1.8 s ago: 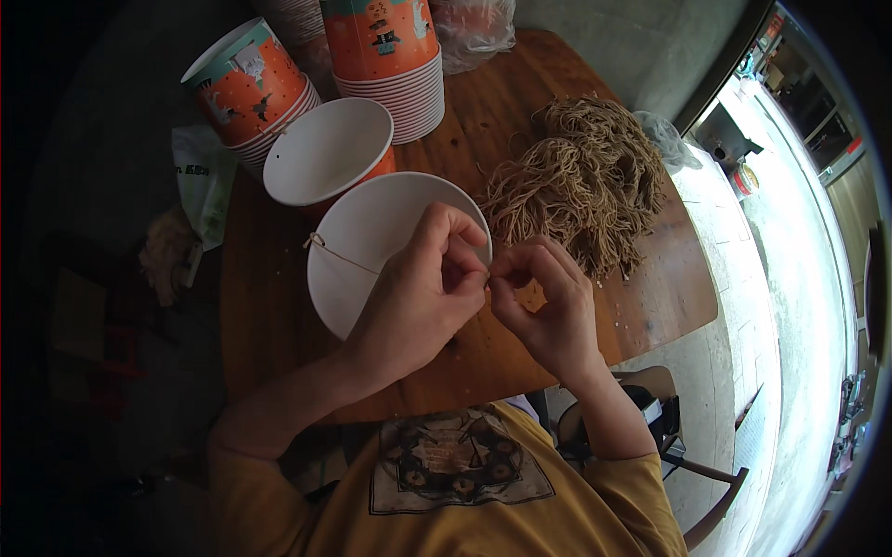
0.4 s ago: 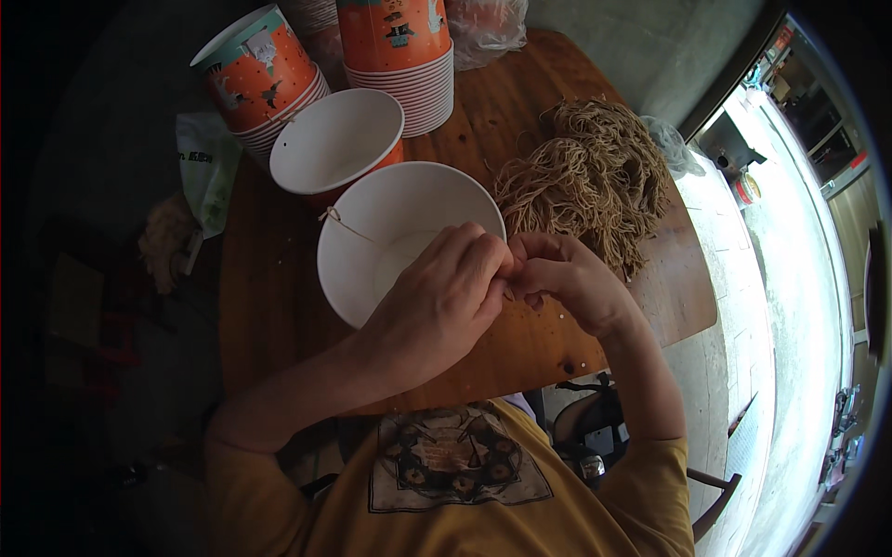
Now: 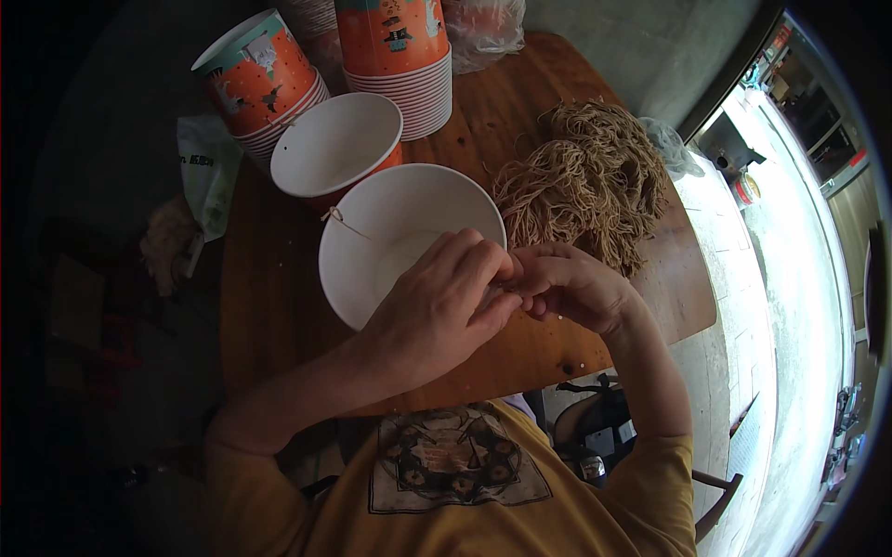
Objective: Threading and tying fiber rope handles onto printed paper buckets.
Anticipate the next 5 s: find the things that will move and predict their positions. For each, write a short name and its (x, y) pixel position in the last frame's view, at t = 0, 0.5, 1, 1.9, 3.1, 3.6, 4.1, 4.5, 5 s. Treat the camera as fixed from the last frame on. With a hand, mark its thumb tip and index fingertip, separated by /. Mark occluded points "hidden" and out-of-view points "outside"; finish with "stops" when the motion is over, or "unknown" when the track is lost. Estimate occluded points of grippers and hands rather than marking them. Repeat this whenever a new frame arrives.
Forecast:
orange printed paper bucket: (410, 249) (406, 250) (405, 247) (406, 249) (407, 252) (388, 257) (364, 266) (350, 279) (350, 280)
strand of brown fiber rope: (368, 238) (372, 251) (379, 256) (380, 255) (377, 251) (452, 267) (409, 287) (391, 272) (421, 324)
left hand: (501, 294)/(503, 272) (487, 287)/(490, 272) (488, 285)/(485, 269) (489, 287)/(481, 269) (469, 327)/(461, 303) (419, 337)/(418, 321) (371, 347)/(372, 332) (365, 355)/(364, 338) (398, 347)/(389, 351)
right hand: (520, 280)/(506, 284) (513, 280)/(504, 287) (521, 287)/(516, 275) (521, 266)/(511, 269) (491, 310)/(506, 271) (520, 266)/(519, 263) (468, 335)/(439, 296) (427, 344)/(431, 329) (472, 282)/(481, 298)

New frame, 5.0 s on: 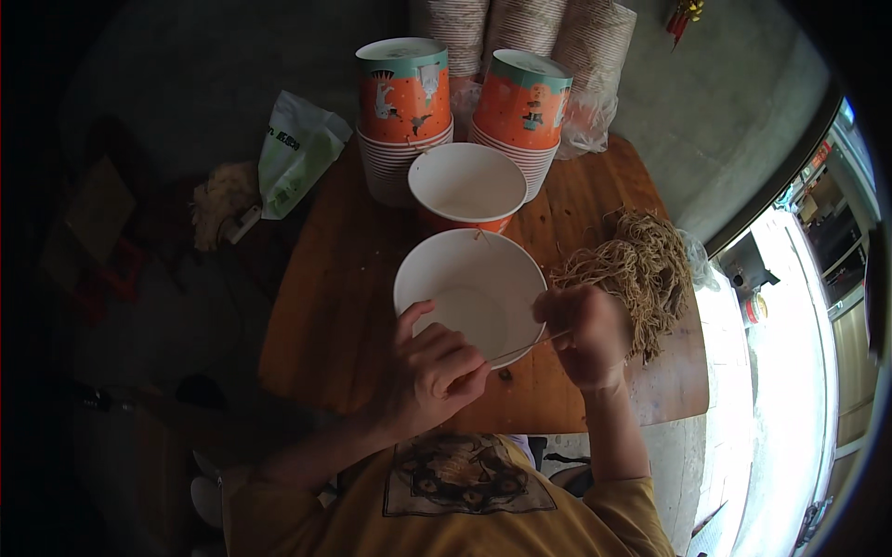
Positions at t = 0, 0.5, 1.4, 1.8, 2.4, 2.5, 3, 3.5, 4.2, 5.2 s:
orange printed paper bucket: (471, 298) (376, 165) (405, 88) stops
orange printed paper bucket: (467, 188) (467, 188) (467, 188) (462, 192) (472, 226) (468, 232) (454, 236) (453, 241) (453, 241) (443, 253)
strand of brown fiber rope: hidden hidden hidden hidden hidden hidden (545, 318) (534, 330) (537, 339) (477, 282)
left hand: (478, 365)/(475, 366) (329, 83)/(343, 90) (348, 100)/(366, 101) (394, 179)/(416, 169) (435, 267)/(435, 258) (441, 280)/(441, 268) (424, 296)/(449, 279) (448, 369)/(449, 348) (434, 355)/(446, 337) (433, 290)/(473, 257)
right hand: (584, 320)/(574, 336) (485, 263)/(496, 142) (457, 49)/(443, 65) (569, 200)/(564, 190) (561, 278)/(559, 270) (558, 277)/(556, 270) (480, 356)/(481, 346) (463, 350)/(466, 334) (462, 356)/(457, 357) (482, 289)/(486, 296)

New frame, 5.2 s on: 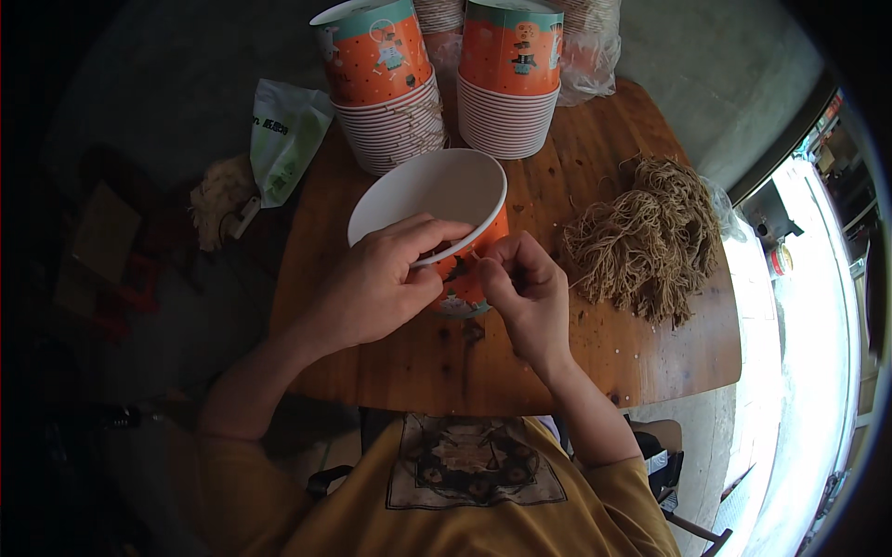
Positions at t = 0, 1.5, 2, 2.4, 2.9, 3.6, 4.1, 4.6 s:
orange printed paper bucket: (433, 227) (456, 224) (464, 225) (465, 227) (471, 226) stops
strand of brown fiber rope: (477, 256) (539, 220) (547, 237) (562, 239) (558, 231) (542, 229) (533, 241) (535, 236)
left hand: (426, 271)/(468, 229) (521, 242)/(529, 234) (538, 240)/(540, 244) (544, 245)/(546, 254) (538, 237)/(546, 238) (537, 245)/(543, 238) (533, 246)/(532, 231) (529, 246)/(535, 233)
right hand: (482, 263)/(488, 271) (540, 236)/(532, 237) (554, 223)/(549, 211) (570, 199)/(570, 196) (535, 270)/(542, 266) (567, 236)/(566, 214) (551, 243)/(551, 241) (545, 240)/(549, 240)

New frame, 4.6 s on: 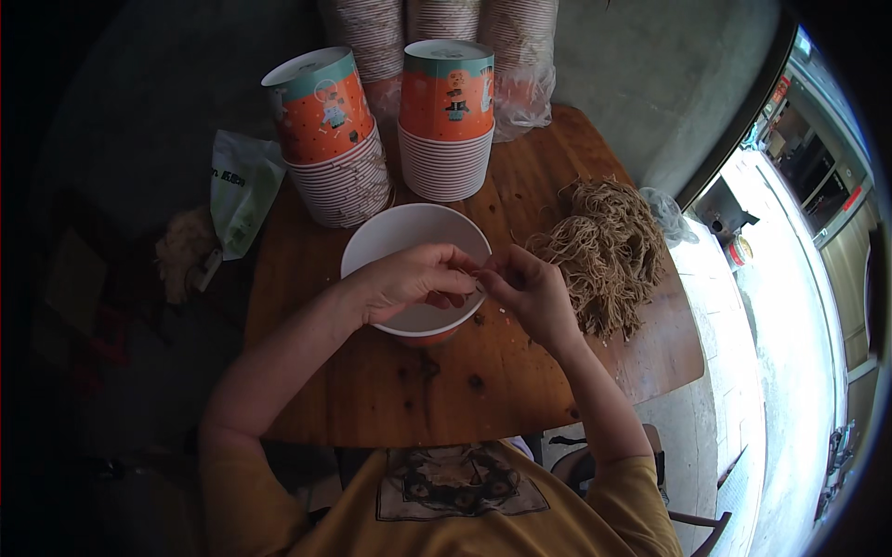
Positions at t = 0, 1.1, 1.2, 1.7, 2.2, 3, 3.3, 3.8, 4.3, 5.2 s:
strand of brown fiber rope: (474, 274) (486, 282) (486, 281) (486, 281) (487, 281) (488, 299) (487, 301) (495, 305) (495, 312) (497, 299)
left hand: (468, 285)/(474, 271) (479, 279)/(482, 274) (478, 281)/(480, 278) (475, 277)/(480, 284) (475, 277)/(481, 282) (477, 289)/(484, 300) (478, 290)/(485, 300) (487, 296)/(494, 304) (495, 289)/(499, 299) (487, 299)/(481, 294)
right hand: (484, 276)/(488, 276) (491, 288)/(496, 291) (492, 286)/(497, 290) (491, 284)/(496, 284) (498, 281)/(497, 275) (496, 300)/(497, 294) (490, 307)/(493, 302) (497, 313)/(504, 299) (490, 325)/(507, 309) (505, 298)/(504, 294)

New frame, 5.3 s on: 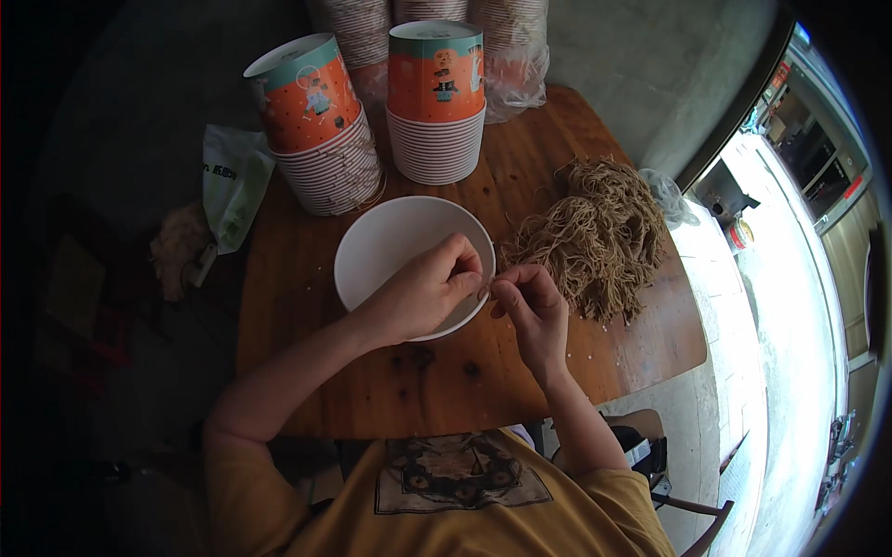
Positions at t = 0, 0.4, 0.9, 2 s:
left hand: (477, 281)/(475, 273) (478, 294)/(476, 281) (482, 301)/(475, 288) (470, 294)/(470, 287)
right hand: (500, 284)/(499, 279) (507, 289)/(497, 284) (500, 297)/(497, 291) (490, 300)/(489, 295)

